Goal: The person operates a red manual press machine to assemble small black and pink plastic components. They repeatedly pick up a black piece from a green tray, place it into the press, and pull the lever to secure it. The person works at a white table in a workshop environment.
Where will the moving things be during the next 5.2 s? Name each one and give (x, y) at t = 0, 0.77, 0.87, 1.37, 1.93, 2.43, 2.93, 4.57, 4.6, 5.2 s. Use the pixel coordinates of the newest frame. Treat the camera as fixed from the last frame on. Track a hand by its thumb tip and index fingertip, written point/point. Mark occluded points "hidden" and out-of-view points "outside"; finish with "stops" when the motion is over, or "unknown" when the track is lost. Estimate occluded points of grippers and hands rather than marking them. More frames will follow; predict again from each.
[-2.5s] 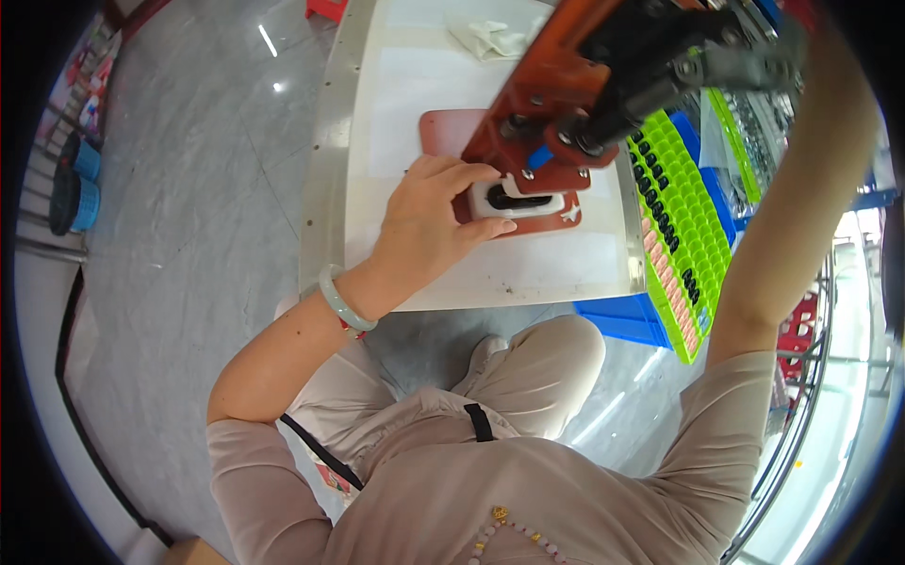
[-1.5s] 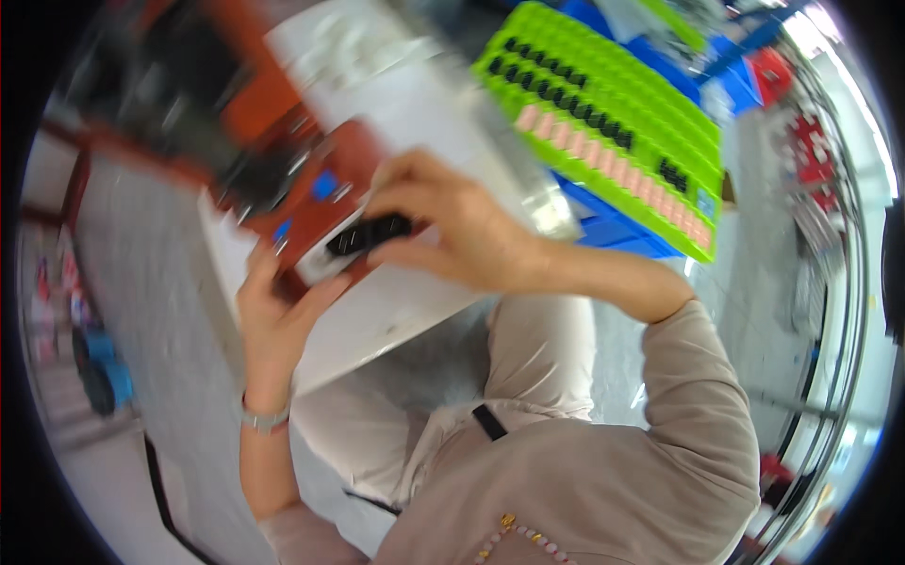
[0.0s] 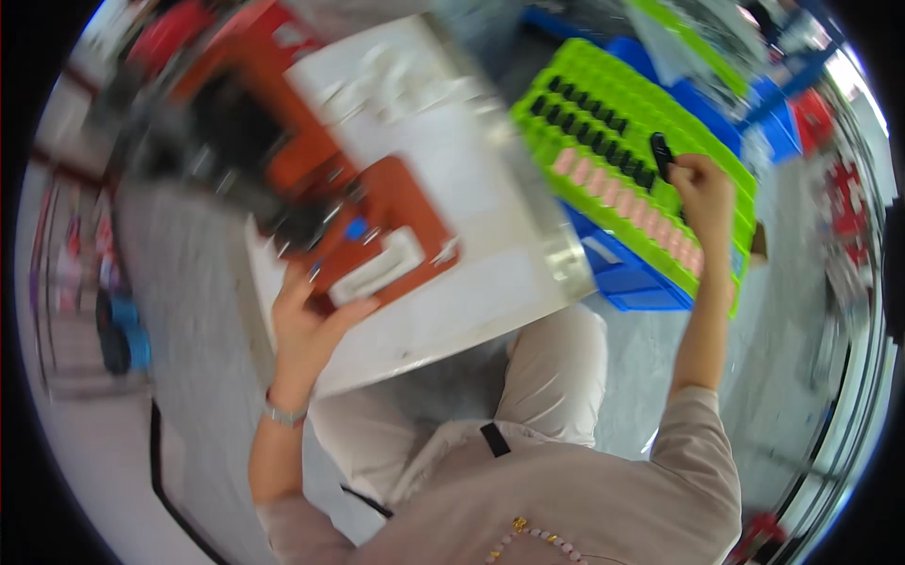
press lever with red grip: (130, 78) (212, 11) (230, 1) outside (124, 402) (124, 380) hidden (136, 104) stops
black oval plastic piece: (662, 155) (378, 263) (378, 263) (385, 265) (385, 265) (385, 265) (385, 265) (666, 200) (665, 199) hidden
left hand: (374, 302)/(346, 259) (381, 289)/(348, 258) (378, 289)/(345, 258) (384, 296)/(344, 262) (393, 286)/(342, 247) (393, 296)/(346, 258) (393, 294)/(360, 257) (353, 307)/(336, 262) (352, 308)/(335, 263) (363, 301)/(344, 260)
right hand: (672, 169)/(677, 161) (406, 243)/(402, 229) (407, 240)/(404, 229) outside/(263, 21) unknown

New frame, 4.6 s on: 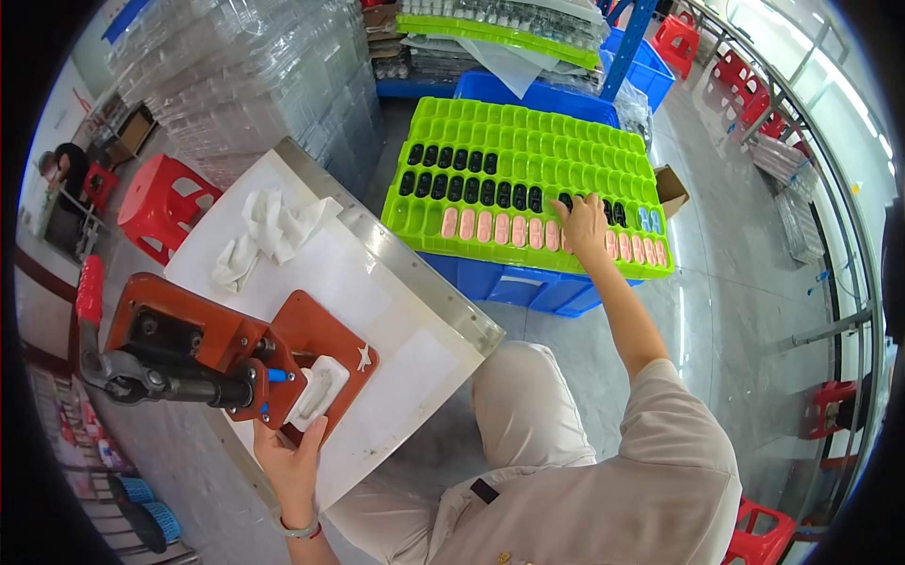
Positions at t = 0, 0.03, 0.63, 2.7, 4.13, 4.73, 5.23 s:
press lever with red grip: (89, 325) (89, 325) (89, 325) (164, 551) hidden (82, 338) (82, 338)
black oval plastic piece: (534, 199) (534, 199) (535, 191) (345, 361) (345, 361) (562, 199) (550, 201)
left hand: (321, 424)/(292, 392) (321, 425)/(291, 393) (326, 417)/(296, 389) (341, 402)/(301, 388) (344, 405)/(314, 381) (328, 414)/(294, 384) (321, 427)/(286, 396)
right hand: (555, 205)/(570, 206) (553, 204)/(568, 205) (537, 199)/(550, 200) unknown

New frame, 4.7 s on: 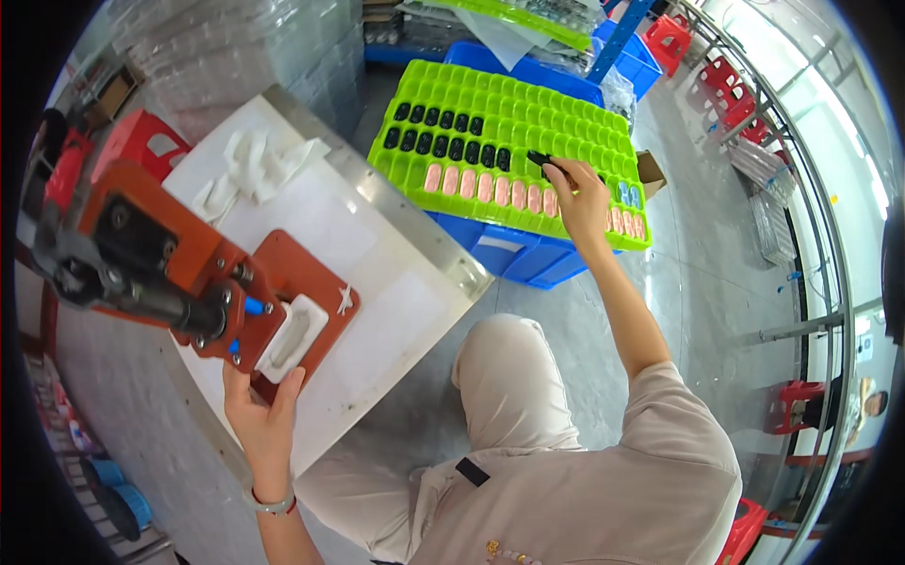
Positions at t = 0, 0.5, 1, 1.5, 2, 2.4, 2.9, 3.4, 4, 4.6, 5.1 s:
press lever with red grip: (51, 219) (51, 219) (51, 219) (51, 219) (51, 219) (129, 58) (125, 529) (142, 528) (208, 29) (72, 177) (36, 268)
black oval plastic piece: (503, 160) (503, 160) (501, 158) (355, 267) (301, 324) (316, 313) (316, 313) (316, 313) (316, 313) (306, 328) (435, 298)
left hand: (298, 371)/(263, 336) (290, 387)/(254, 352) (298, 382)/(261, 348) (311, 373)/(269, 346) (313, 365)/(270, 332) (313, 363)/(270, 332) (321, 356)/(280, 331) (322, 355)/(281, 336) (313, 357)/(275, 332) (310, 373)/(277, 341) (301, 380)/(270, 347)
right hand: (551, 172)/(553, 163) (513, 172)/(527, 174) (491, 163)/(512, 166) (396, 260)/(365, 238) (325, 323)/(297, 302) (203, 17)/(179, 46) unknown

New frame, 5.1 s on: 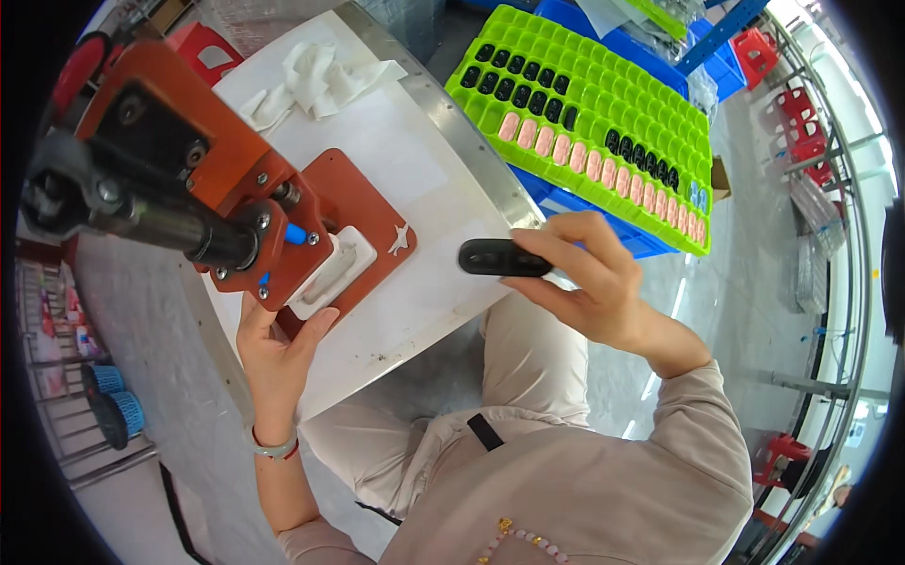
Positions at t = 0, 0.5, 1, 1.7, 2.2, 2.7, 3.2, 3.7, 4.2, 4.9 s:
press lever with red grip: hidden hidden hidden hidden hidden hidden hidden (95, 388) hidden (79, 83)
black oval plastic piece: (505, 257) (624, 162) (597, 132) stops
black oval plastic piece: (568, 117) (568, 117) (568, 117) (559, 87) (350, 268) (354, 259) stops
left hand: (331, 317)/(302, 276) (301, 317)/(284, 290) (306, 321)/(287, 292) (331, 313)/(300, 277) (350, 312)/(304, 271) (350, 297)/(314, 272) (358, 291)/(312, 262) (354, 295)/(297, 261) (351, 294)/(304, 261) (352, 302)/(320, 265)
right hand: (514, 276)/(519, 237) (616, 169)/(627, 164) (579, 132)/(603, 149) (562, 106)/(574, 100) (393, 280)/(359, 256) (421, 204)/(402, 182) unknown

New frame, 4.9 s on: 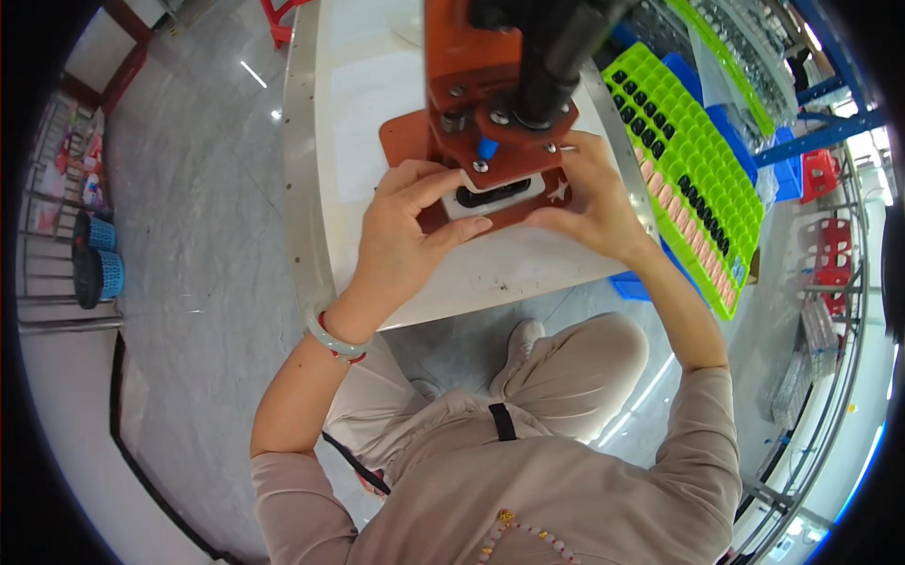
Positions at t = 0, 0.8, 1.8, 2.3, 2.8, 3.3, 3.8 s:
black oval plastic piece: (492, 192) (706, 166) hidden hidden (681, 175) stops
black oval plastic piece: (658, 148) (658, 148) (652, 152) (629, 142) (510, 188) (489, 188) (490, 192)
left hand: (480, 227)/(462, 180) (448, 236)/(439, 178) (456, 230)/(423, 177) (476, 233)/(442, 184) (486, 223)/(462, 178) stops
right hand: (531, 204)/(540, 157) (698, 168)/(708, 163) (645, 151)/(657, 159) (642, 140)/(637, 125) (550, 194)/(525, 166) (542, 200)/(517, 166) (596, 175)/(584, 143)

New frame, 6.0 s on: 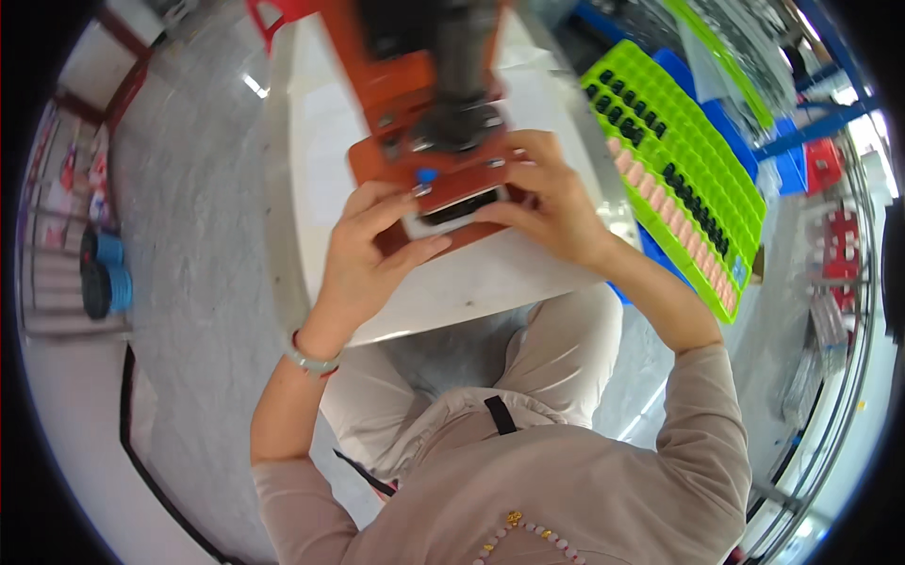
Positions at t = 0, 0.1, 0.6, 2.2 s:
black oval plastic piece: (460, 209) (491, 201) (657, 164) (622, 171)
black oval plastic piece: (636, 137) (636, 137) (636, 137) (471, 198)
left hand: (442, 250)/(420, 205) (438, 248)/(415, 196) (414, 249)/(401, 200) (455, 239)/(433, 192)
right hand: (491, 222)/(489, 171) (504, 228)/(504, 185) (646, 156)/(660, 175) (515, 216)/(497, 191)

